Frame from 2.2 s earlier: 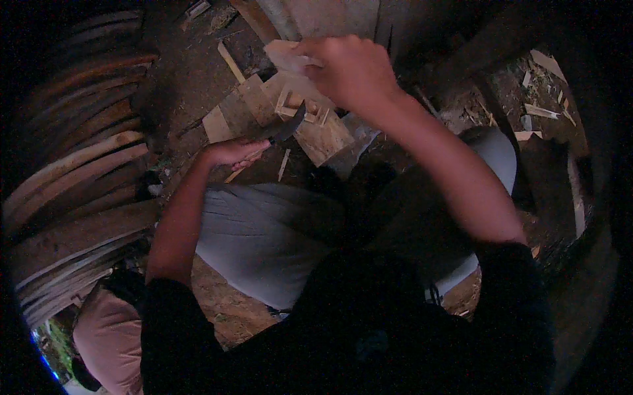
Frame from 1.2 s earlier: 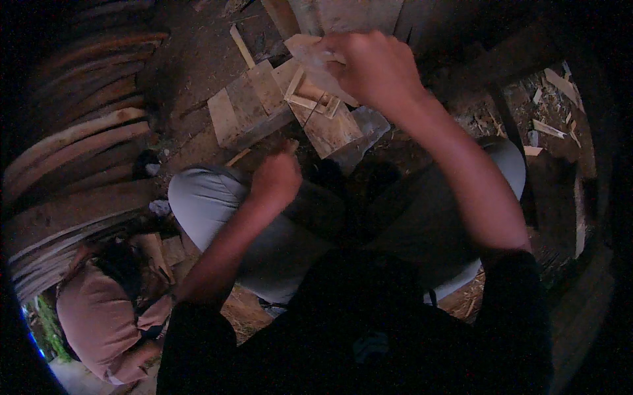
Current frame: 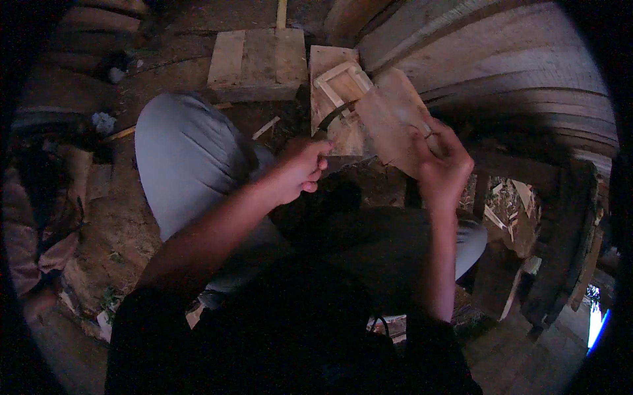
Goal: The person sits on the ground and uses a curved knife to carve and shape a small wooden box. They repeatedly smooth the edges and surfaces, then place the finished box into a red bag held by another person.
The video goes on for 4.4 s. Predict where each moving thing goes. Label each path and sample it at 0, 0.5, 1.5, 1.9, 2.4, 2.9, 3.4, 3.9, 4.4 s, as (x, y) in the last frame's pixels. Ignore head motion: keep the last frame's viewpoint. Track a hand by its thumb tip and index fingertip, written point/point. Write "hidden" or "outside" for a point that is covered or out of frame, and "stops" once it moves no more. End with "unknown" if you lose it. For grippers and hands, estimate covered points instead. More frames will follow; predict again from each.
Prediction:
curved knife: (322, 128) (321, 125) (326, 133) (327, 145) (328, 139) stops
flat wooden block: (396, 120) (403, 96) (374, 122) (381, 127) (402, 121) (390, 121) (389, 123) (390, 122) (413, 119)
left hand: (330, 146)/(331, 152) (323, 137)/(329, 143) (340, 149)/(340, 154) (342, 160)/(336, 163) (341, 161)/(332, 164) (330, 149)/(329, 159) stops
right hand: (417, 131)/(427, 119) (417, 119)/(440, 100) (383, 148)/(401, 121) (393, 147)/(411, 122) (415, 136)/(430, 116) (405, 136)/(419, 112) (403, 139)/(417, 113) (394, 149)/(420, 127) (408, 152)/(442, 137)

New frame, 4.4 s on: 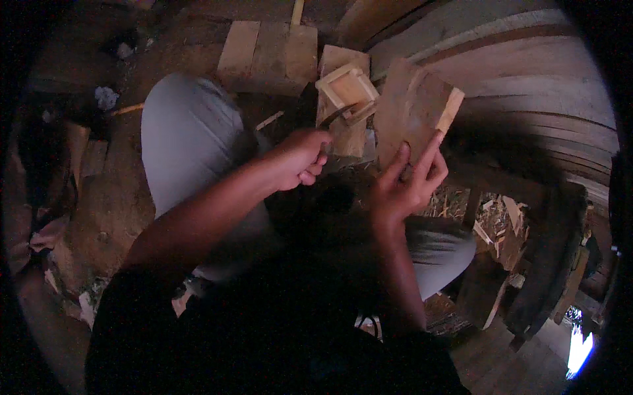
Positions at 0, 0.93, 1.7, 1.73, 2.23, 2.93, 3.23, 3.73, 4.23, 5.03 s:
curved knife: (325, 124) (328, 132) (330, 136) (331, 137) (334, 136) (314, 124) (308, 115) (309, 102) (305, 100) (285, 108)
flat wooden block: (413, 113) (389, 120) (392, 118) (397, 116) (392, 116) (396, 105) (388, 103) (390, 103) (389, 101) (380, 105)
left hand: (327, 137)/(323, 148) (339, 146)/(338, 152) (343, 152)/(335, 155) (344, 152)/(336, 155) (341, 154)/(332, 153) (319, 138)/(316, 146) (313, 117)/(296, 132) (304, 102)/(284, 107) (299, 99)/(276, 102) (285, 108)/(275, 107)
right hand: (406, 145)/(439, 131) (384, 144)/(402, 119) (388, 138)/(415, 113) (383, 138)/(405, 113) (382, 140)/(400, 115) (399, 122)/(416, 101) (391, 124)/(402, 103) (388, 127)/(399, 104) (388, 124)/(400, 102) (375, 134)/(398, 104)

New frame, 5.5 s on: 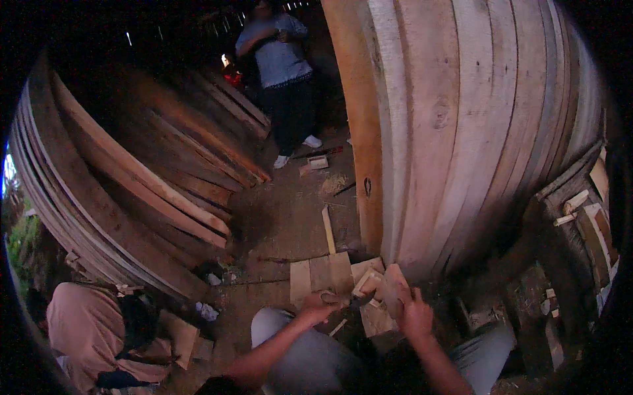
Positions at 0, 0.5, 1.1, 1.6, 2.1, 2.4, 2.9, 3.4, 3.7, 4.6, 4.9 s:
curved knife: (350, 301) (342, 298) (344, 303) (348, 307) (349, 310) (349, 312) (350, 312) stops
flat wooden block: (395, 290) (393, 288) (395, 292) (395, 293) (386, 291) (370, 292) (366, 279) (358, 284) (357, 282) (362, 299) (355, 287)
left hand: (346, 303)/(339, 302) (336, 291)/(340, 296) (315, 289)/(318, 292) (320, 292)/(324, 298) (323, 294)/(330, 298) (319, 296)/(326, 300) (320, 298)/(328, 301) (321, 300)/(330, 303) (318, 299)/(328, 302) stops
right hand: (402, 305)/(403, 286) (402, 302)/(402, 283) (406, 301)/(404, 282) (405, 302)/(405, 282) (396, 299)/(394, 282) (381, 283)/(379, 272) (378, 286)/(373, 271) (373, 283)/(365, 272) (372, 288)/(363, 275) (361, 289)/(355, 277) (360, 281)/(355, 268)

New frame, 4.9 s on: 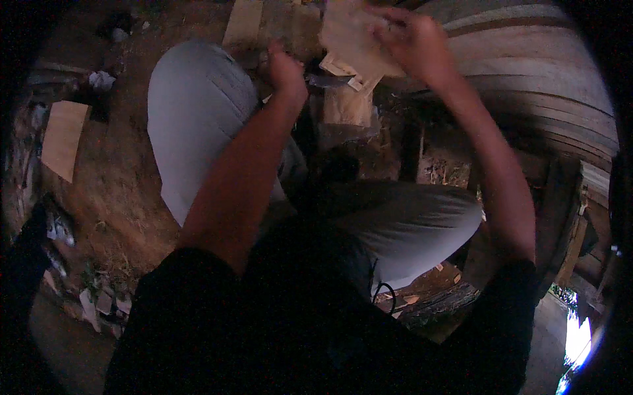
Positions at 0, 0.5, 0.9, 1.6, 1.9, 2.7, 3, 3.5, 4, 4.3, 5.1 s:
curved knife: (311, 79) (307, 81) (312, 77) (324, 82) (330, 94) (330, 107) (339, 100) (322, 88) (306, 53) (308, 46) (305, 38)
flat wooden block: (358, 38) (361, 35) (395, 71) (394, 72) (392, 70) (390, 68) (390, 69) (392, 72) (407, 110) (401, 95) (353, 103)
left hand: (272, 41)/(279, 46) (275, 43)/(281, 48) (280, 42)/(286, 50) (321, 80)/(299, 81) (320, 103)/(296, 107) (323, 115)/(298, 131) (331, 105)/(311, 126) (313, 102)/(306, 112) (308, 73)/(300, 87) (319, 70)/(303, 84) (329, 66)/(313, 68)
right hand: (373, 34)/(373, 14) (384, 32)/(385, 10) (413, 89)/(424, 65) (402, 93)/(417, 68) (399, 90)/(413, 66) (400, 88)/(412, 63) (400, 88)/(412, 63) (401, 88)/(412, 67) (421, 114)/(422, 89) (415, 114)/(423, 80) (410, 225)/(401, 205)

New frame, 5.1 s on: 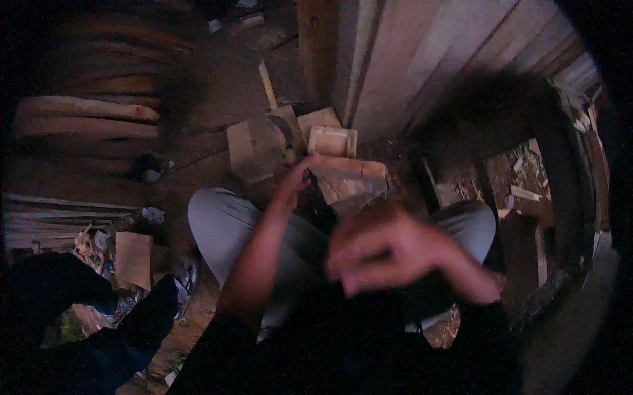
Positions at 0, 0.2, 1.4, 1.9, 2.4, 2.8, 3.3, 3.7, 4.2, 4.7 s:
curved knife: (288, 144) (305, 148) (299, 137) (288, 136) (318, 175) (330, 177) (338, 177) (342, 178) (338, 177) (337, 173)
flat wooden block: (348, 176) (350, 175) (348, 166) (344, 155) (395, 144) (393, 141) (392, 138) (387, 136) (386, 136) (382, 137)
left hand: (313, 158)/(308, 162) (318, 155)/(314, 163) (316, 147)/(314, 155) (297, 147)/(301, 162) (320, 190)/(321, 196) (331, 187)/(333, 194) (344, 183)/(350, 190) (350, 183)/(356, 192) (349, 182)/(354, 191) (348, 174)/(354, 182)
right hand: (351, 270)/(339, 258) (395, 304)/(360, 304) (437, 158)/(440, 69) (363, 175)/(370, 151) (398, 154)/(416, 143) (394, 154)/(414, 147) (396, 142)/(415, 133) (389, 141)/(408, 131) (388, 141)/(405, 129) (384, 142)/(402, 130)

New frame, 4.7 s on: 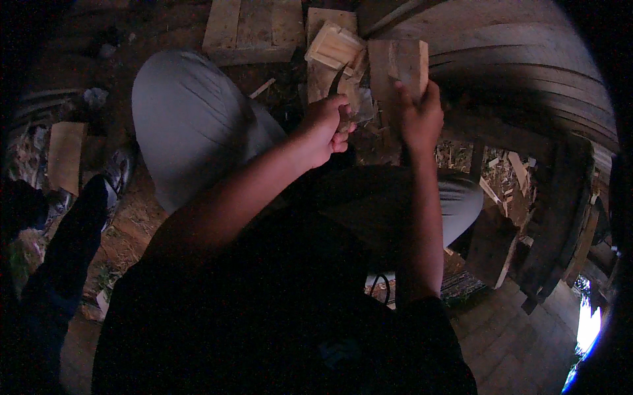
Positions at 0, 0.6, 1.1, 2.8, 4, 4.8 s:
curved knife: (332, 92) (338, 91) (337, 89) (348, 88) (271, 69) (288, 18)
flat wooden block: (398, 78) (408, 72) (376, 73) (361, 60) (374, 43) (399, 63)
left hand: (345, 98)/(347, 110) (355, 98)/(360, 103) (356, 94)/(362, 102) (360, 94)/(374, 103) (287, 73)/(290, 86) (301, 47)/(291, 36)
right hand: (400, 84)/(421, 82) (410, 81)/(452, 62) (387, 94)/(410, 64) (383, 82)/(385, 58) (390, 74)/(393, 71) (397, 81)/(408, 51)

